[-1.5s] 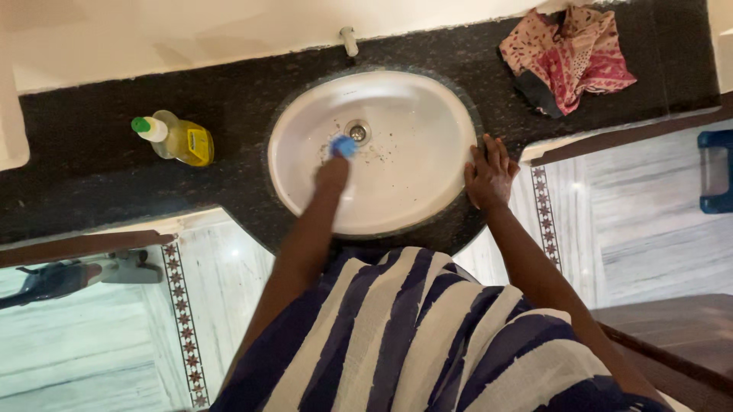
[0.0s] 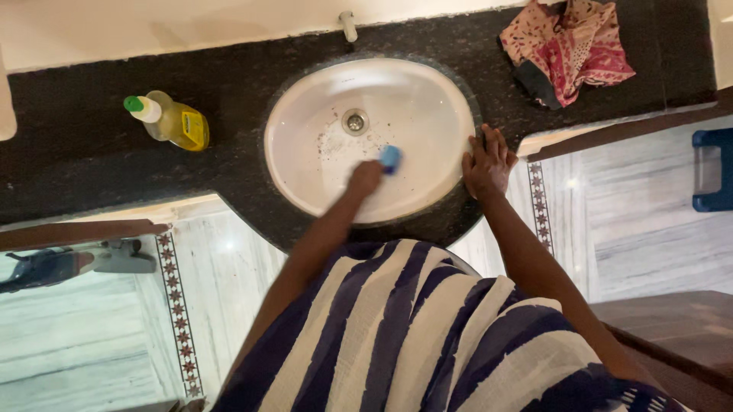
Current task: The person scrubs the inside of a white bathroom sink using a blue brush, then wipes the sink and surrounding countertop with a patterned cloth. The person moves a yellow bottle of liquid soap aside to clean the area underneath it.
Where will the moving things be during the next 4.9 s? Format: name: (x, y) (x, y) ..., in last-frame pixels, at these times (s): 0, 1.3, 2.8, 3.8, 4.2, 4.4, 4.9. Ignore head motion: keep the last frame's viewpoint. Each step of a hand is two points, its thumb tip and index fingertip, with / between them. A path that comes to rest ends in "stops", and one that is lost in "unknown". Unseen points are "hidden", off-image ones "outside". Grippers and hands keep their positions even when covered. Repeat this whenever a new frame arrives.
blue scrub brush: (384, 165) (313, 205) (333, 164) (342, 129) stops
left hand: (379, 168)/(382, 167) (322, 207)/(315, 204) (336, 167)/(328, 156) (345, 101)/(336, 72) (338, 97)/(320, 66) (340, 105)/(322, 76) (344, 143)/(325, 115)
right hand: (466, 156)/(471, 139) (465, 151)/(467, 137) (466, 153)/(467, 143) (350, 101)/(352, 74) (351, 91)/(358, 55) (350, 112)/(348, 83) (369, 135)/(372, 105)

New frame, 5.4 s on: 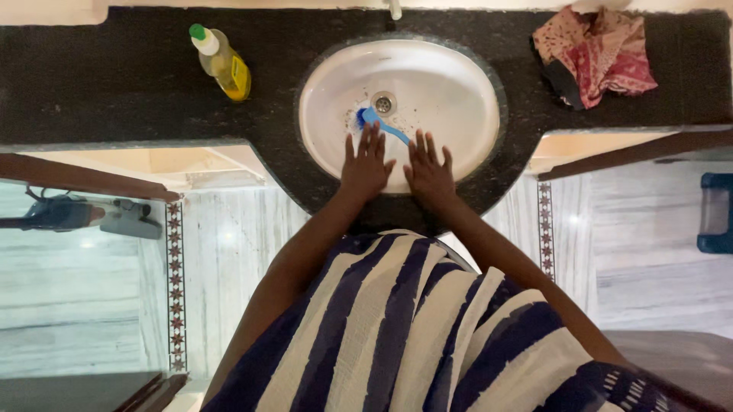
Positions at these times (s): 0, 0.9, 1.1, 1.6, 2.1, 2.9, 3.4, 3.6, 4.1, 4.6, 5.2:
blue scrub brush: (385, 127) (385, 127) (385, 127) (385, 127) (385, 127) (385, 127) (385, 127) (385, 127) (385, 127) (385, 127) (444, 119)
pink patterned cloth: (592, 56) (592, 56) (592, 56) (616, 36) (611, 37) (640, 52) (573, 13) (631, 54) (558, 103) (543, 148) (548, 140)
left hand: (394, 163)/(381, 134) (370, 143)/(352, 118) (357, 132)/(336, 105) (351, 115)/(330, 89) (348, 112)/(327, 87) (351, 106)/(332, 82) (350, 112)/(332, 90) (348, 110)/(330, 86) (341, 104)/(323, 80) (386, 129)/(385, 108) (412, 135)/(414, 132)
right hand: (407, 168)/(412, 142) (421, 163)/(426, 137) (513, 91)/(541, 59) (557, 61)/(577, 41) (565, 93)/(579, 51) (611, 61)/(640, 45) (540, 62)/(564, 20) (609, 86)/(631, 62) (547, 138)/(561, 116) (518, 180)/(525, 162) (522, 166)/(531, 153)

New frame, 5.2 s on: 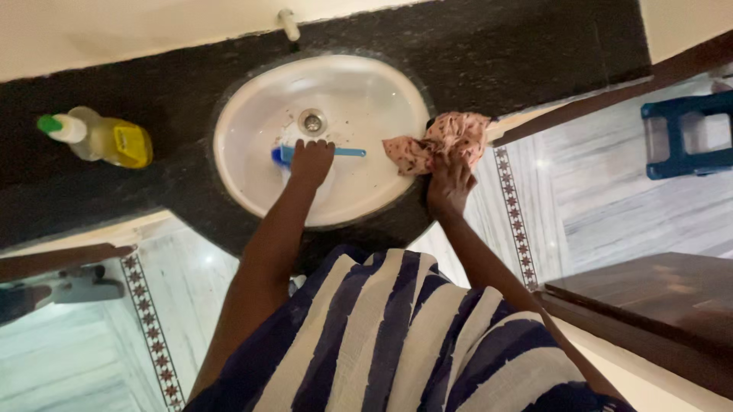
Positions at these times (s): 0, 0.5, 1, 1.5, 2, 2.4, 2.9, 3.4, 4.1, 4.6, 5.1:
blue scrub brush: (316, 152) (284, 169) (311, 161) (349, 131) stops
pink patterned cloth: (443, 143) (455, 118) (388, 221) (442, 128) (394, 227) (295, 226) (225, 133) (225, 73) (453, 49) (272, 67) (248, 168)
yellow liquid soap bottle: (105, 138) (105, 138) (105, 138) (105, 138) (105, 138) (129, 121) (70, 140) (82, 131) stops
left hand: (325, 154)/(326, 150) (285, 184)/(291, 173) (305, 182)/(316, 156) (254, 199)/(253, 175) (200, 184)/(124, 177) (170, 123)/(119, 115) (113, 136)/(61, 138) (197, 173)/(128, 169) (259, 178)/(239, 153) (257, 181)/(235, 155) (288, 177)/(257, 153)
right hand: (432, 168)/(438, 154) (444, 140)/(448, 124) (396, 254)/(392, 238) (443, 142)/(453, 122) (393, 267)/(389, 248) (304, 265)/(280, 249) (229, 137)/(222, 135) (227, 96)/(229, 76) (451, 57)/(464, 32) (278, 92)/(277, 78) (295, 193)/(277, 160)

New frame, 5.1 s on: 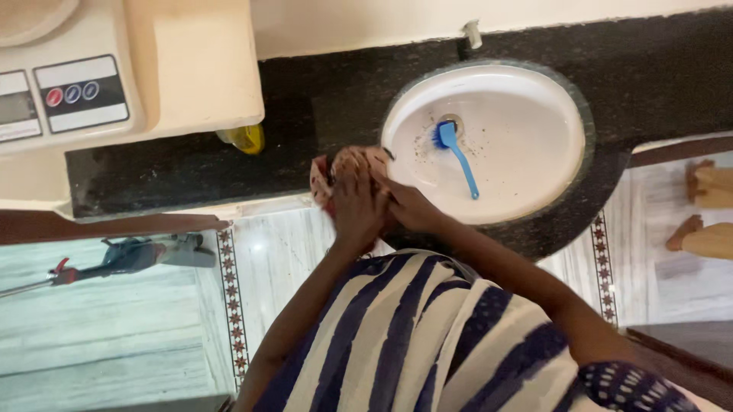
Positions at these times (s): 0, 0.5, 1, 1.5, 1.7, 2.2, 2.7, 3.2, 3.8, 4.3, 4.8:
pink patterned cloth: (349, 175) (334, 125) (378, 137) (338, 145) (345, 148) (448, 224) (440, 232) (497, 217) (463, 230) (352, 203) (440, 226)
left hand: (386, 188)/(360, 161) (374, 122)/(365, 89) (386, 149)/(375, 119) (345, 159)/(335, 137) (356, 165)/(345, 143) (453, 269)/(457, 245) (455, 269)/(452, 233) (512, 268)/(515, 232) (468, 273)/(466, 238) (348, 226)/(338, 189) (451, 267)/(451, 228)
right hand: (388, 203)/(376, 169) (531, 240)/(537, 224) (521, 239)/(532, 221) (527, 239)/(536, 218) (525, 238)/(535, 218) (457, 264)/(455, 236) (577, 196)/(571, 193) (504, 264)/(504, 223) (470, 274)/(466, 230) (360, 214)/(346, 189) (458, 268)/(454, 239)

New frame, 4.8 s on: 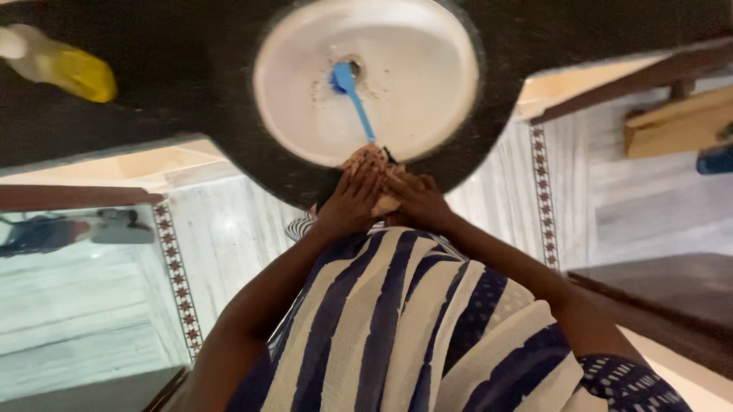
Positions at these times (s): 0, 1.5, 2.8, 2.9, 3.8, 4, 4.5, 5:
pink patterned cloth: (371, 175) (435, 113) (321, 196) (318, 197) (157, 62) outside outside outside
left hand: (384, 214)/(381, 175) (437, 148)/(444, 113) (322, 228)/(312, 191) (321, 229)/(307, 194) (185, 85)/(144, 58) (237, 12)/outside outside (241, 13)/outside
right hand: (393, 215)/(387, 187) (458, 143)/(456, 112) (343, 228)/(340, 219) (336, 230)/(333, 215) (199, 81)/(185, 75) (264, 22)/outside outside outside

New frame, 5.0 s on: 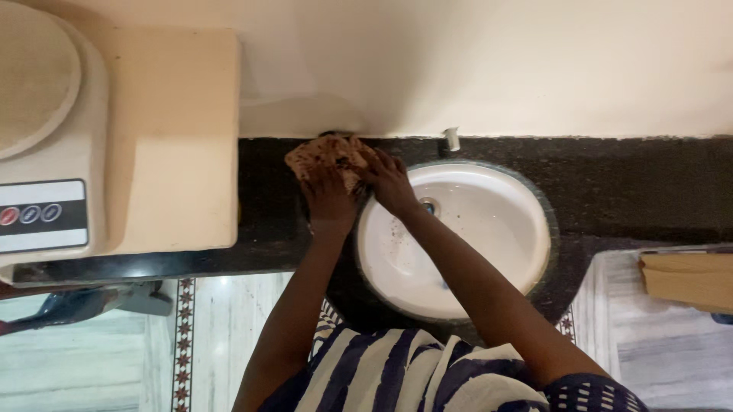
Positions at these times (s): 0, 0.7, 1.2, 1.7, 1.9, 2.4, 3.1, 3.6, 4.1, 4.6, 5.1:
pink patterned cloth: (331, 164) (537, 178) (489, 161) (494, 154) (549, 163) (592, 226) (584, 207) (566, 251) (557, 248) (562, 282) (537, 289)
left hand: (353, 192)/(329, 167) (526, 197)/(543, 172) (473, 186)/(467, 158) (501, 176)/(489, 150) (545, 185)/(547, 156) (586, 262)/(605, 229) (576, 249)/(575, 208) (568, 294)/(572, 259) (554, 297)/(563, 255) (560, 319)/(577, 288) (528, 325)/(538, 296)
right hand: (369, 181)/(356, 169) (569, 205)/(563, 183) (473, 181)/(487, 154) (504, 176)/(506, 154) (558, 189)/(562, 174) (585, 260)/(597, 252) (568, 236)/(575, 228) (553, 280)/(561, 269) (549, 280)/(556, 264) (549, 305)/(554, 291) (535, 313)/(554, 290)

